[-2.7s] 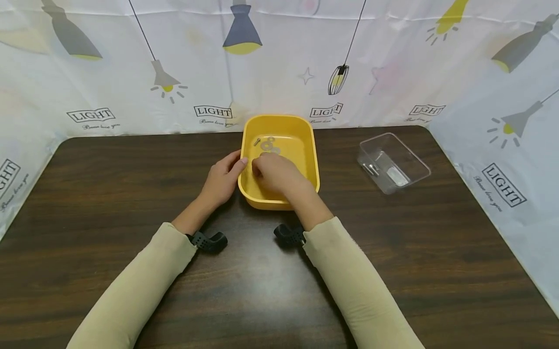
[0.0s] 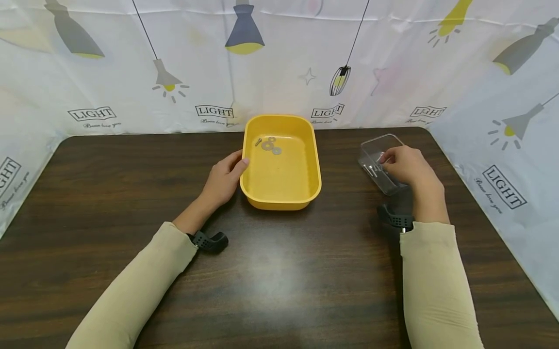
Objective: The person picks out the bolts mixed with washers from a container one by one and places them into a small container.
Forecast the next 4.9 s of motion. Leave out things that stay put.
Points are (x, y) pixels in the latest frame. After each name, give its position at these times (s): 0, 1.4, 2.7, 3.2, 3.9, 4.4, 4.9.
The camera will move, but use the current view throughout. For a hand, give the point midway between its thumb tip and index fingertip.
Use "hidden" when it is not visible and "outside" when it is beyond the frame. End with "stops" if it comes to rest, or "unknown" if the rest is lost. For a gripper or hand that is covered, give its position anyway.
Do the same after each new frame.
right hand: (387, 164) (270, 180) (279, 196) (273, 156) (265, 142) (269, 146) (272, 151)

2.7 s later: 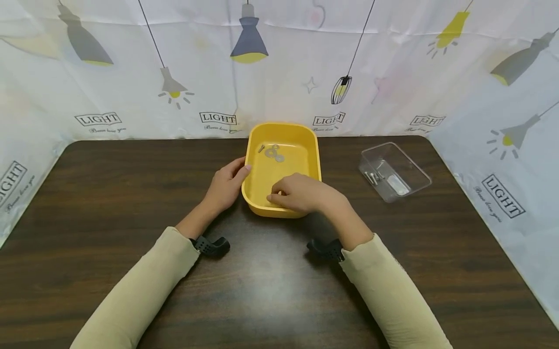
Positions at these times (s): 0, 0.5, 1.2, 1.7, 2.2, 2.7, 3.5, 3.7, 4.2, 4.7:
small metal bolt: (261, 148) (261, 148) (259, 148) hidden hidden hidden (378, 147) (386, 150) (392, 169) (383, 178)
right hand: (280, 201) (276, 161) (267, 148) (271, 151) (274, 157) (276, 137) (384, 141) (392, 146) (397, 167) (392, 181)

